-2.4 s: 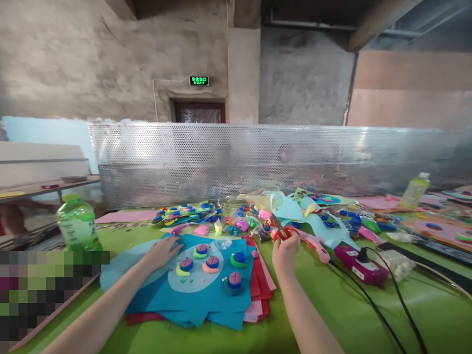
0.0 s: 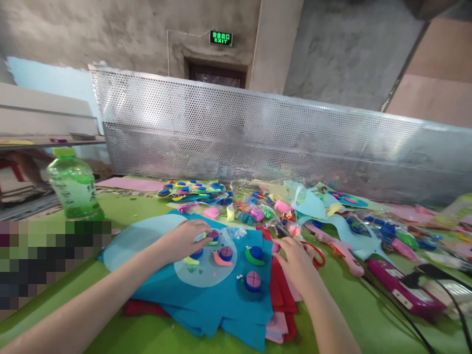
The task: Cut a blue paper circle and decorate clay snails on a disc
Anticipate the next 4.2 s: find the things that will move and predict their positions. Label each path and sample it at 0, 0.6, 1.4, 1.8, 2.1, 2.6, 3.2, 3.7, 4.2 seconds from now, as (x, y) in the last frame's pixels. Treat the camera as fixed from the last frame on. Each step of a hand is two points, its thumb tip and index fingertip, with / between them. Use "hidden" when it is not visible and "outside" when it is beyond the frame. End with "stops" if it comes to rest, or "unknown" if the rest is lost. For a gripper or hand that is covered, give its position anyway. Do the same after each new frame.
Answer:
lump of pink clay: (276, 247) (273, 244) (233, 232) (235, 240) (235, 237) (239, 251) (233, 236) (240, 259) (234, 233)
left hand: (210, 238)/(214, 234) (232, 263)/(240, 239) (232, 237)/(228, 255) (243, 256)/(241, 258) (239, 243)/(239, 254) (244, 249)/(238, 266) (232, 226)/(237, 241) (247, 263)/(229, 282) (229, 225)/(236, 241)
right hand: (277, 252)/(270, 245) (272, 238)/(266, 239) (251, 221)/(246, 221) (229, 242)/(227, 242) (242, 228)/(236, 232) (221, 253)/(221, 250) (242, 233)/(239, 218) (226, 267)/(224, 238) (246, 231)/(240, 207)

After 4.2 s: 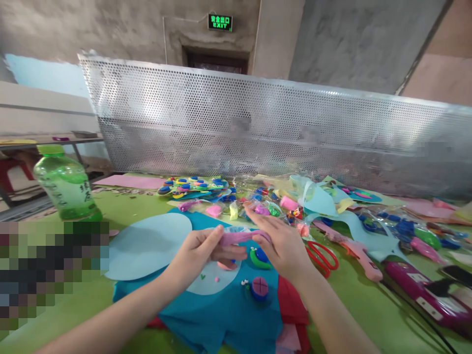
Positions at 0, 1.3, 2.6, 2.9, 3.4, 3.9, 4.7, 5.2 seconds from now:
lump of pink clay: (237, 237) (240, 258) (238, 245) (243, 249) (241, 249) (238, 249) (239, 247) (237, 244)
left hand: (231, 229)/(239, 245) (245, 260)/(243, 276) (248, 254)/(253, 253) (245, 247)/(252, 253) (245, 246)/(251, 255) (242, 239)/(249, 258) (245, 245)/(246, 260) (241, 238)/(246, 251)
right hand: (251, 236)/(243, 207) (227, 269)/(216, 243) (265, 216)/(253, 210) (251, 228)/(244, 231) (271, 213)/(274, 248) (279, 203)/(269, 229) (235, 253)/(222, 242) (239, 243)/(229, 230)

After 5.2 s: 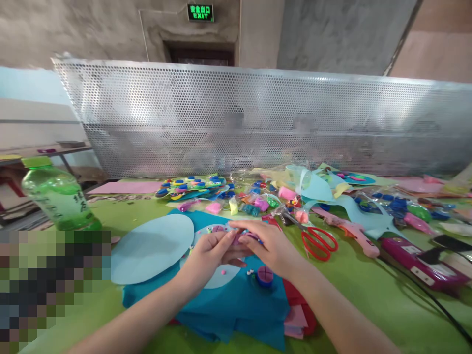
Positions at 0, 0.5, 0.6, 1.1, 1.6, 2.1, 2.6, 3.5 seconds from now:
lump of pink clay: (238, 237) (238, 236) (237, 235) (250, 258) (263, 280) (248, 296) (234, 245) hidden
left hand: (241, 230)/(248, 242) (241, 228)/(247, 240) (239, 225)/(244, 237) (251, 245)/(258, 268) (262, 274)/(278, 301) (265, 323)/(264, 313) (239, 250)/(235, 258) (256, 215)/(257, 222)
right hand: (240, 235)/(229, 225) (253, 225)/(250, 229) (261, 214)/(258, 225) (268, 196)/(263, 216) (270, 195)/(273, 217) (259, 211)/(251, 207) (265, 199)/(269, 217) (278, 194)/(273, 194)

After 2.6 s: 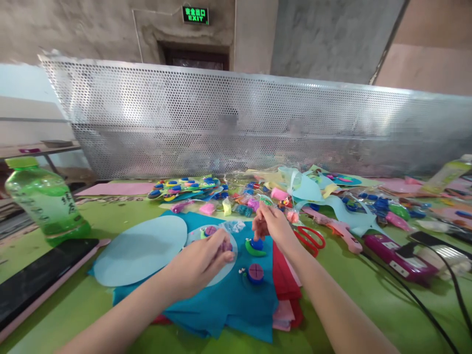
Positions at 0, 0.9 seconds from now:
left hand: (231, 249)/(227, 258) (248, 216)/(250, 222)
right hand: (257, 199)/(260, 217) (270, 195)/(265, 195)

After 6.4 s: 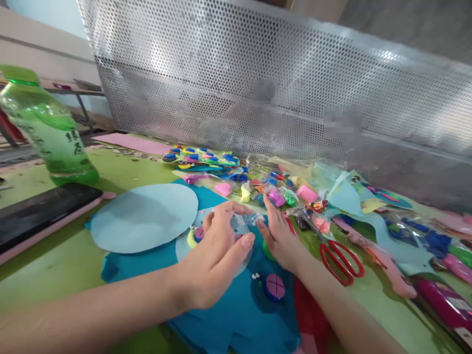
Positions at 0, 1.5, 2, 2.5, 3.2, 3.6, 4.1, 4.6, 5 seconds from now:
left hand: (248, 231)/(248, 214) (280, 290)/(293, 251) (278, 292)/(291, 249) (269, 284)/(293, 247) (264, 280)/(286, 242) (260, 276)/(271, 241) (248, 288)/(257, 276) (245, 274)/(259, 273) (261, 293)/(279, 258)

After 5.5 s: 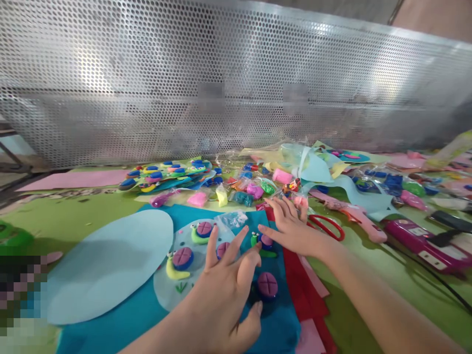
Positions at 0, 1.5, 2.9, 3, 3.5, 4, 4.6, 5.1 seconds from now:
green clay snail with blue shell: (264, 244) (264, 244) (252, 243) (250, 248) (250, 252) (251, 250) (256, 250) (250, 254)
small pink clay disc: (266, 239) (270, 234) (262, 248) (260, 253) (260, 257) (262, 254) (267, 255) (262, 254)
left hand: (258, 305)/(263, 267) (246, 287)/(254, 263) (261, 279)/(216, 230) (261, 275)/(217, 231) (255, 270)/(223, 225) (253, 260)/(228, 224) (217, 243)/(228, 224) (206, 234)/(229, 227)
right hand: (258, 224)/(265, 200) (266, 217)/(265, 198) (254, 253)/(248, 229) (253, 257)/(248, 232) (251, 251)/(247, 234) (253, 248)/(245, 233) (254, 254)/(250, 236) (255, 278)/(243, 236)

